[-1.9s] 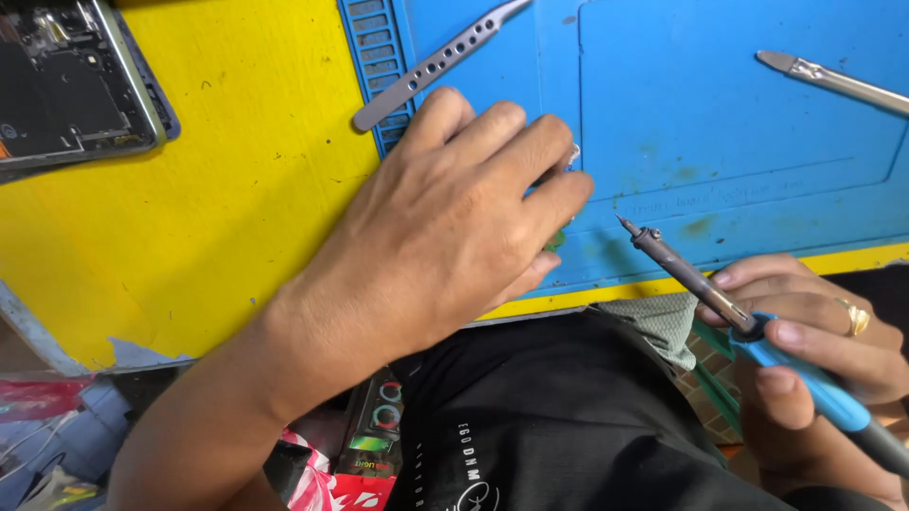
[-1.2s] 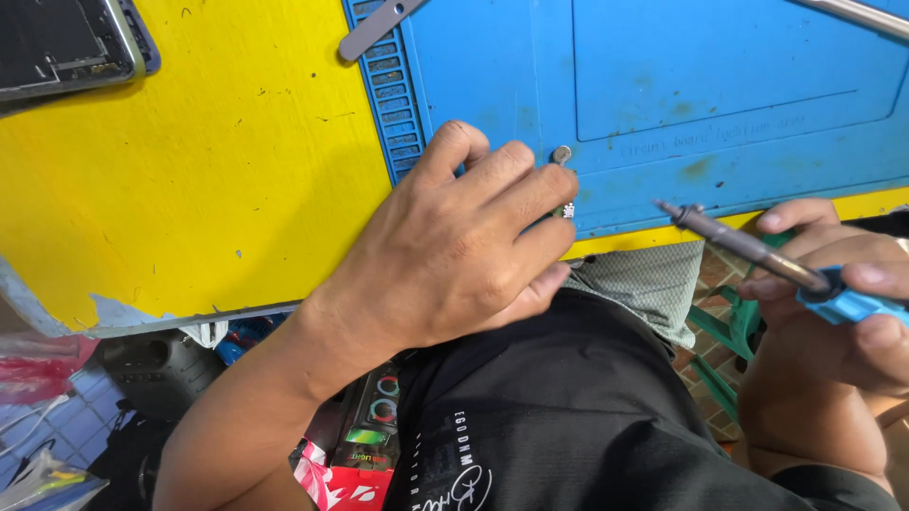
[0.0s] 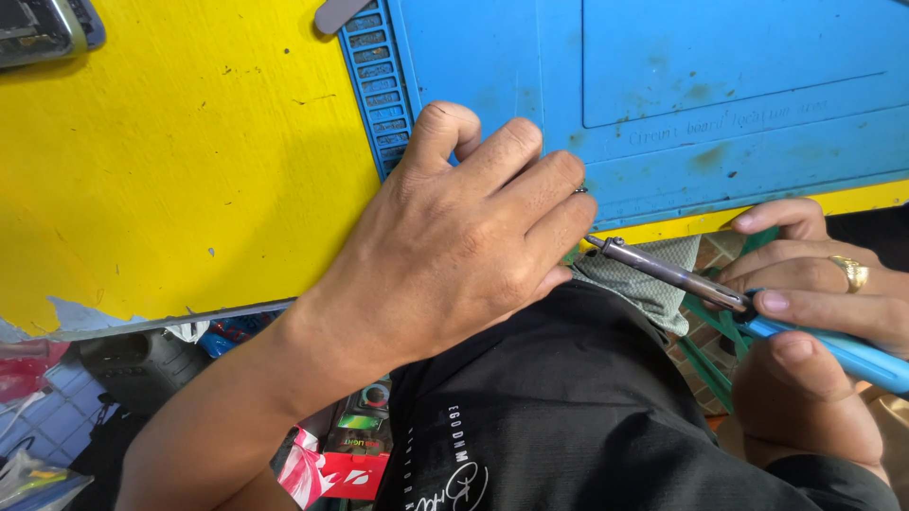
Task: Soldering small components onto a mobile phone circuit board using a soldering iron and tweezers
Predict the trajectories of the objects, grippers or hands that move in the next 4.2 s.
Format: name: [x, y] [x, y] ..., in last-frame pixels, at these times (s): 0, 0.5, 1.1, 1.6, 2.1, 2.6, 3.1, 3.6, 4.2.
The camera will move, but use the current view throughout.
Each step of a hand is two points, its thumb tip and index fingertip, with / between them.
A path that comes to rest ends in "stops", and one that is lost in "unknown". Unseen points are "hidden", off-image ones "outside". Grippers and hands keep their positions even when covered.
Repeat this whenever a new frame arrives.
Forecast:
left hand: [563, 233]/[538, 223] [601, 212]/[585, 267] [641, 231]/[618, 290] [641, 224]/[623, 279] [615, 192]/[616, 251] [619, 197]/[615, 262] [635, 213]/[626, 279] [647, 221]/[636, 277] [653, 220]/[637, 280]
right hand: [789, 335]/[760, 323] [787, 324]/[764, 323] [791, 340]/[760, 312] [784, 341]/[757, 316] [786, 347]/[757, 319] [789, 352]/[758, 322] [784, 354]/[754, 318] [784, 351]/[752, 316] [795, 342]/[764, 316]

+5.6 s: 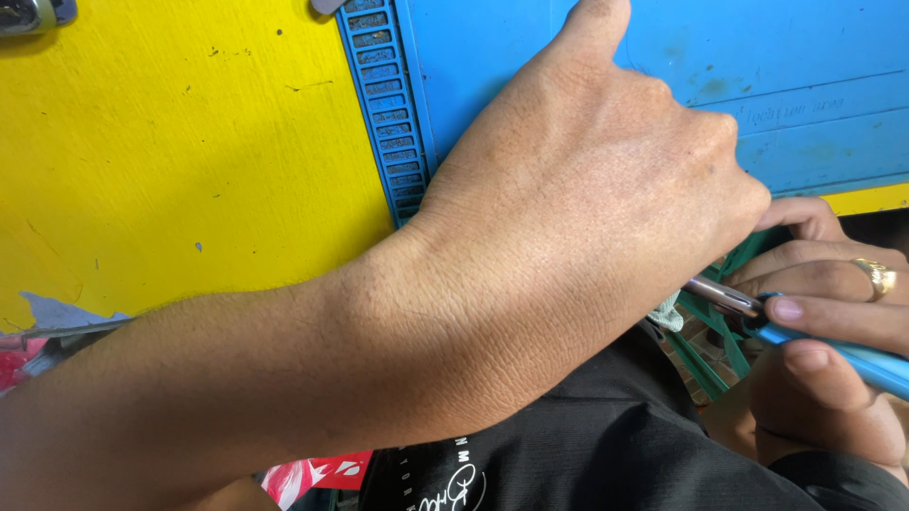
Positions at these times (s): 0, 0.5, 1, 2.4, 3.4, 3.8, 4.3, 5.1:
soldering iron with blue handle: [767, 318] [776, 313] outside [888, 161] outside outside outside outside
small green circuit board: hidden hidden hidden [643, 157] [652, 204] [655, 203] [646, 207] [599, 202]
left hand: [665, 217]/[652, 277] [667, 215]/[653, 272] [644, 199]/[634, 249] [614, 170]/[614, 145] [628, 205]/[612, 179] [629, 199]/[613, 190] [619, 191]/[616, 193] [567, 184]/[606, 200]
right hand: [806, 347]/[777, 321] [819, 340]/[785, 313] outside/[815, 253] [684, 178]/[738, 218] [704, 240]/[818, 244] [709, 244]/[819, 247] [706, 249]/[801, 254] outside

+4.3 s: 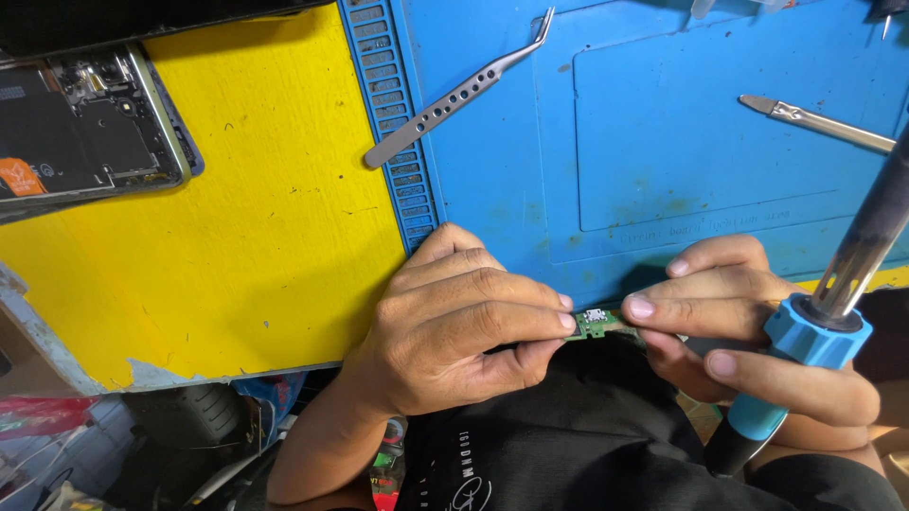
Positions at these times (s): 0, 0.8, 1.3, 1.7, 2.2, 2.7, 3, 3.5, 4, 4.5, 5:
soldering iron with blue handle: [821, 324] [820, 354] [858, 332] [811, 384] [742, 400] [739, 397] [740, 398] [741, 396] stops
small green circuit board: [599, 324] [571, 310] [571, 325] [572, 337] hidden hidden hidden hidden hidden hidden hidden
left hand: [573, 318]/[569, 323] [545, 296]/[577, 307] [570, 315]/[567, 305] [562, 340]/[570, 308] [563, 302]/[557, 313] [583, 323]/[576, 355] [612, 328]/[600, 376] [616, 327]/[604, 378] [619, 322]/[614, 375] [627, 334]/[621, 381] [635, 338]/[627, 379]
right hand: [658, 347]/[713, 367] outside/[821, 407] [895, 374]/[897, 312] [830, 398]/[813, 376] [762, 408]/[753, 394] [753, 406]/[738, 393] [749, 393]/[725, 388] [748, 384]/[713, 385] [748, 386]/[716, 382] [750, 381]/[714, 379] [748, 377]/[715, 374]

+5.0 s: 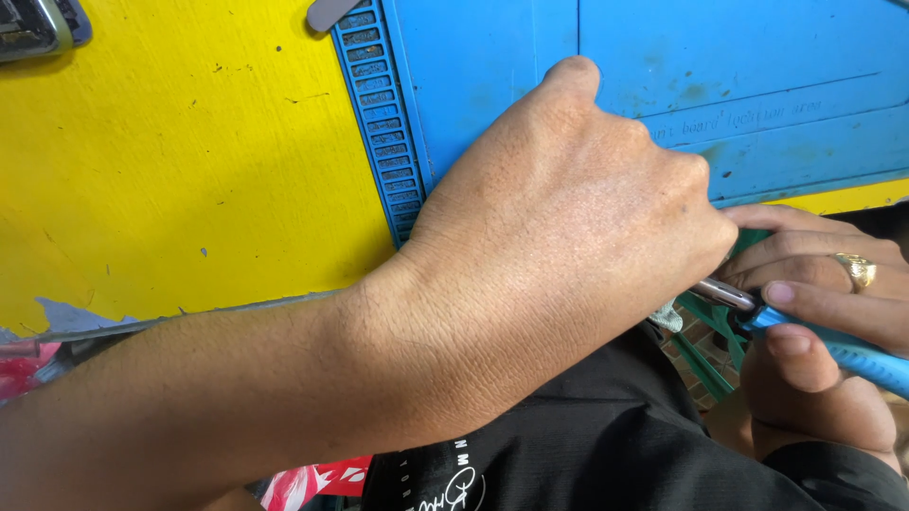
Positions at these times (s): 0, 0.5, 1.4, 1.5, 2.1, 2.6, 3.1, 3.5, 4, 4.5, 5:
right hand: [766, 294]/[724, 296] [784, 332]/[764, 303] [779, 322]/[754, 301] [765, 303]/[729, 297] [766, 289]/[719, 299] [766, 286]/[724, 300] [783, 324]/[753, 299] [790, 330]/[770, 299] [765, 293]/[720, 300] stops

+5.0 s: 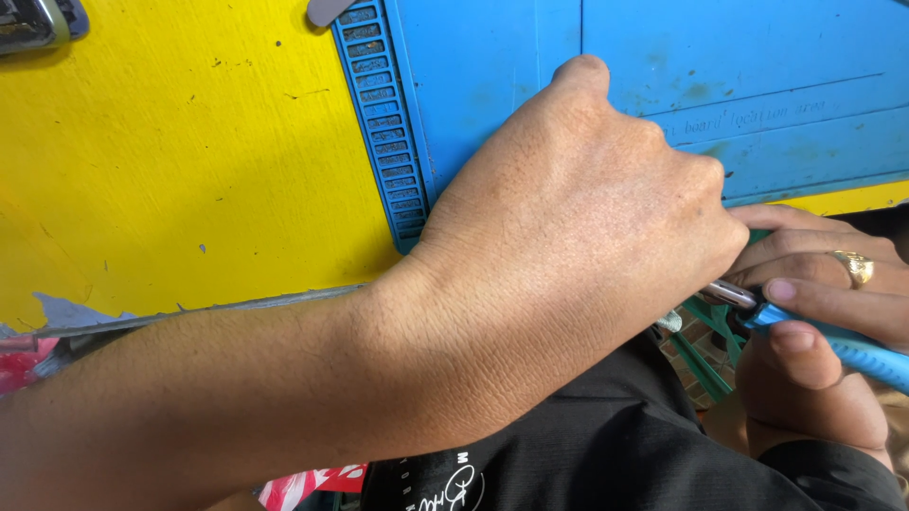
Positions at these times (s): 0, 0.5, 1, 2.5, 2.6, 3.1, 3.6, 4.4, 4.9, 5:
soldering iron with blue handle: [761, 308] [754, 310] [763, 308] [763, 309] [761, 307] [784, 314] outside [855, 298] [717, 263] [741, 262]
left hand: [660, 237]/[647, 293] [652, 236]/[643, 291] [658, 239]/[647, 292] [655, 240]/[646, 293] [654, 240]/[643, 293] [642, 236]/[638, 293] [628, 237]/[628, 284] [609, 206]/[609, 245] [557, 191]/[564, 207] [567, 192]/[555, 209]
right hand: [768, 292]/[720, 300] [792, 334]/[769, 296] [770, 289]/[723, 292] [771, 292]/[720, 299] [768, 289]/[717, 295] [805, 307]/[786, 310] outside/[856, 227] [679, 274]/[770, 315] [575, 262]/[647, 295] [586, 259]/[668, 294]

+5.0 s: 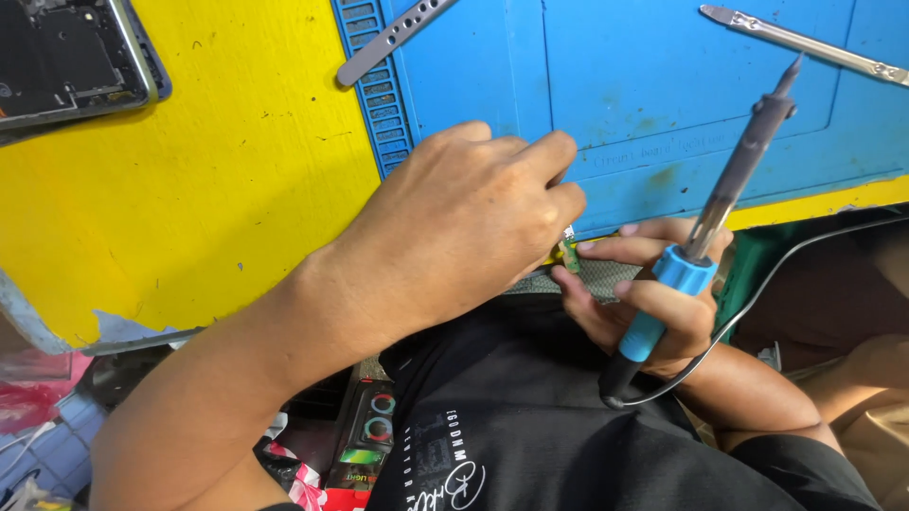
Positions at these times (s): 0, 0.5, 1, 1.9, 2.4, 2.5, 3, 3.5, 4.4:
soldering iron with blue handle: [686, 267] [788, 227] [825, 241] [789, 279] [792, 289] [792, 292] [774, 275] [801, 270] [723, 306]
small green circuit board: [567, 246] [610, 231] [635, 280] [600, 272] [602, 285] [601, 287] [577, 268] [561, 242] [557, 256]
left hand: [540, 215]/[530, 229] [601, 223]/[574, 227] [604, 303]/[616, 293] [556, 280]/[581, 278] [589, 303]/[579, 281] [585, 301]/[578, 285] [568, 287]/[560, 264] [535, 192]/[536, 219] [550, 242]/[551, 223]
right hand: [563, 272]/[630, 296] [636, 260]/[735, 263] [674, 288]/[778, 288] [630, 281]/[717, 308] [649, 301]/[712, 319] [642, 300]/[714, 322] [643, 319]/[703, 310] [822, 279]/[762, 253] [755, 318]/[729, 320]

